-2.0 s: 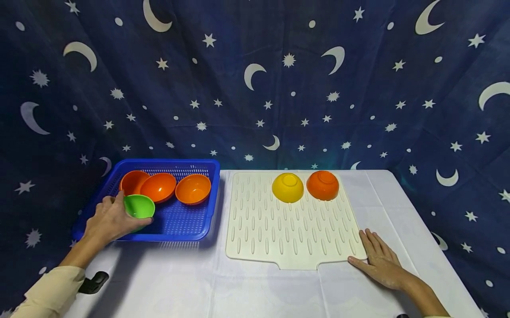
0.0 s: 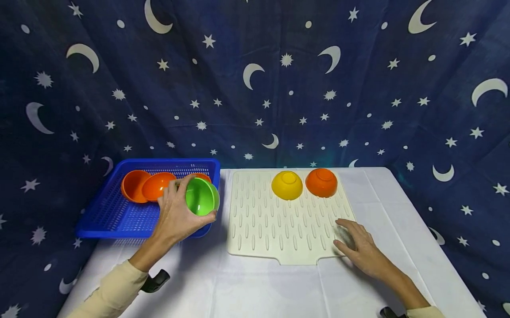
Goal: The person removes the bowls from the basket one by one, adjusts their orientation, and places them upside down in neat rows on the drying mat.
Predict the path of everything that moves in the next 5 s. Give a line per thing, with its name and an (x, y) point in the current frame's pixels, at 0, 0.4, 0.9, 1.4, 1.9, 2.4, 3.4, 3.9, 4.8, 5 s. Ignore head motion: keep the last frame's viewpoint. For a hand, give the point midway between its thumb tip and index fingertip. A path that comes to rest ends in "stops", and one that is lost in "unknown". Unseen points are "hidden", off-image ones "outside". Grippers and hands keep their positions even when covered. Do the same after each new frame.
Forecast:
green plastic bowl: (202, 197) (219, 204) (246, 208) (252, 214) (250, 199) (252, 186) stops
left hand: (205, 194) (219, 205) (246, 213) (252, 220) (249, 203) (249, 191) (252, 198) (253, 191) (256, 188) (244, 186)
right hand: (338, 233) (305, 243) (271, 233) (268, 232) (265, 212) (264, 197) (258, 214) (267, 239) (334, 234) (342, 234)

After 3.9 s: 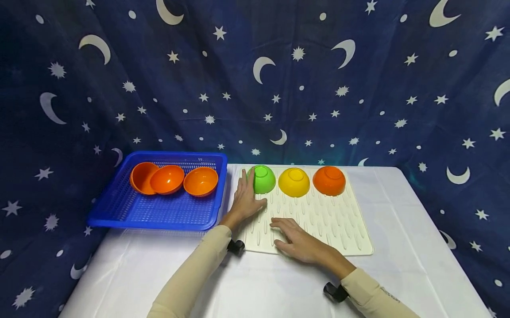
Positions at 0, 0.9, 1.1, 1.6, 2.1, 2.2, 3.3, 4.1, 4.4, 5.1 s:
orange plastic bowl: (201, 182) (201, 182) (201, 182) (201, 182) (202, 183) (202, 183) (204, 173) (199, 169) (206, 172) (240, 191)
left hand: (260, 187) (263, 184) (251, 182) (211, 173) (203, 176) (203, 176) (203, 172) (197, 165) (204, 170) (240, 191)
right hand: (273, 236) (341, 233) (350, 233) (366, 236) (369, 241) (369, 241) (365, 240) (366, 241) (361, 233) (300, 228)

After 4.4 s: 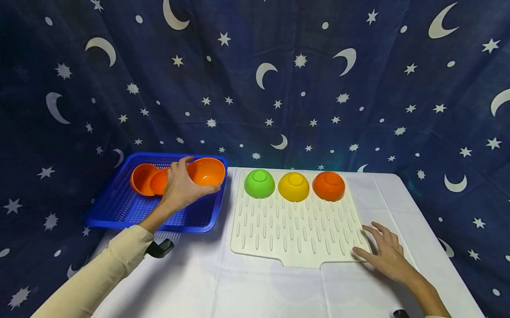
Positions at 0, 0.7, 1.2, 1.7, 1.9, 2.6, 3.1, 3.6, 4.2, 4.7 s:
orange plastic bowl: (207, 174) (240, 193) (260, 208) (263, 204) (264, 201) (256, 217) stops
left hand: (205, 173) (240, 194) (260, 208) (262, 209) (257, 215) (248, 241) (251, 249) (249, 252) (216, 217) (197, 199)
right hand: (360, 239) (300, 232) (274, 218) (281, 214) (280, 216) (269, 234) (270, 233) (274, 235) (303, 247) (328, 248)

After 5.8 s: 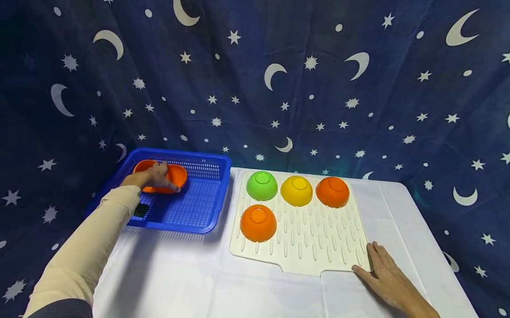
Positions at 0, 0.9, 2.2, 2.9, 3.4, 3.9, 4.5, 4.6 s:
orange plastic bowl: (171, 178) (173, 183) (234, 215) (258, 238) (271, 240) (290, 231) (303, 230) (303, 229)
left hand: (171, 177) (175, 182) (237, 214) (263, 243) (274, 244) (289, 238) (299, 237) (298, 237)
right hand: (366, 256) (364, 255) (281, 255) (263, 249) (278, 247) (302, 236) (314, 230) (313, 229)

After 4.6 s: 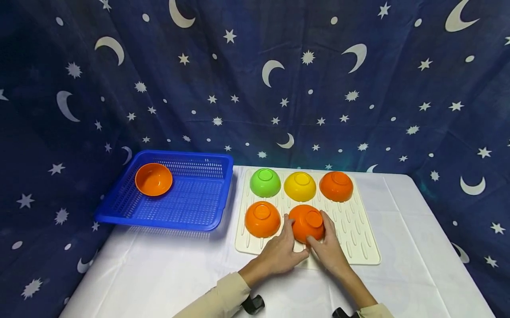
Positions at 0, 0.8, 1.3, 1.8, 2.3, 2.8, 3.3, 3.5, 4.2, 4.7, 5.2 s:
orange plastic bowl: (154, 179) (154, 179) (154, 179) (154, 179) (154, 179) (154, 179) (154, 179) (155, 179) (165, 187) (179, 188) (186, 188)
left hand: (301, 233) (305, 256) (295, 250) (277, 246) (220, 219) (188, 194) (163, 178) (157, 180) (162, 190) (178, 191) (186, 190)
right hand: (316, 224) (313, 224) (325, 223) (349, 234) (374, 248) (374, 251) (375, 252) (374, 251) (373, 250) (373, 252) (372, 247)

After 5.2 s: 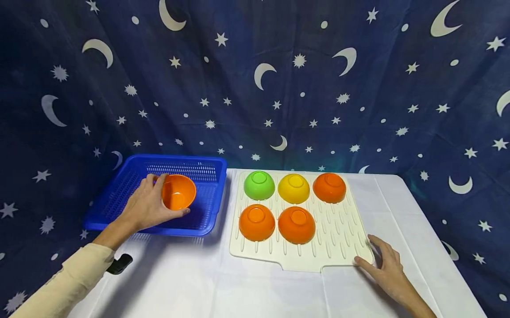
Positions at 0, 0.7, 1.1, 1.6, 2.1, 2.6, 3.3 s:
orange plastic bowl: (178, 193) (200, 200) (228, 195) (273, 217) (299, 226) (334, 205) (340, 226)
left hand: (178, 194) (202, 200) (230, 194) (274, 216) (300, 228) (333, 225) (343, 268)
right hand: (366, 248) (348, 250) (334, 251) (319, 244) (317, 233) (353, 223) (355, 239)

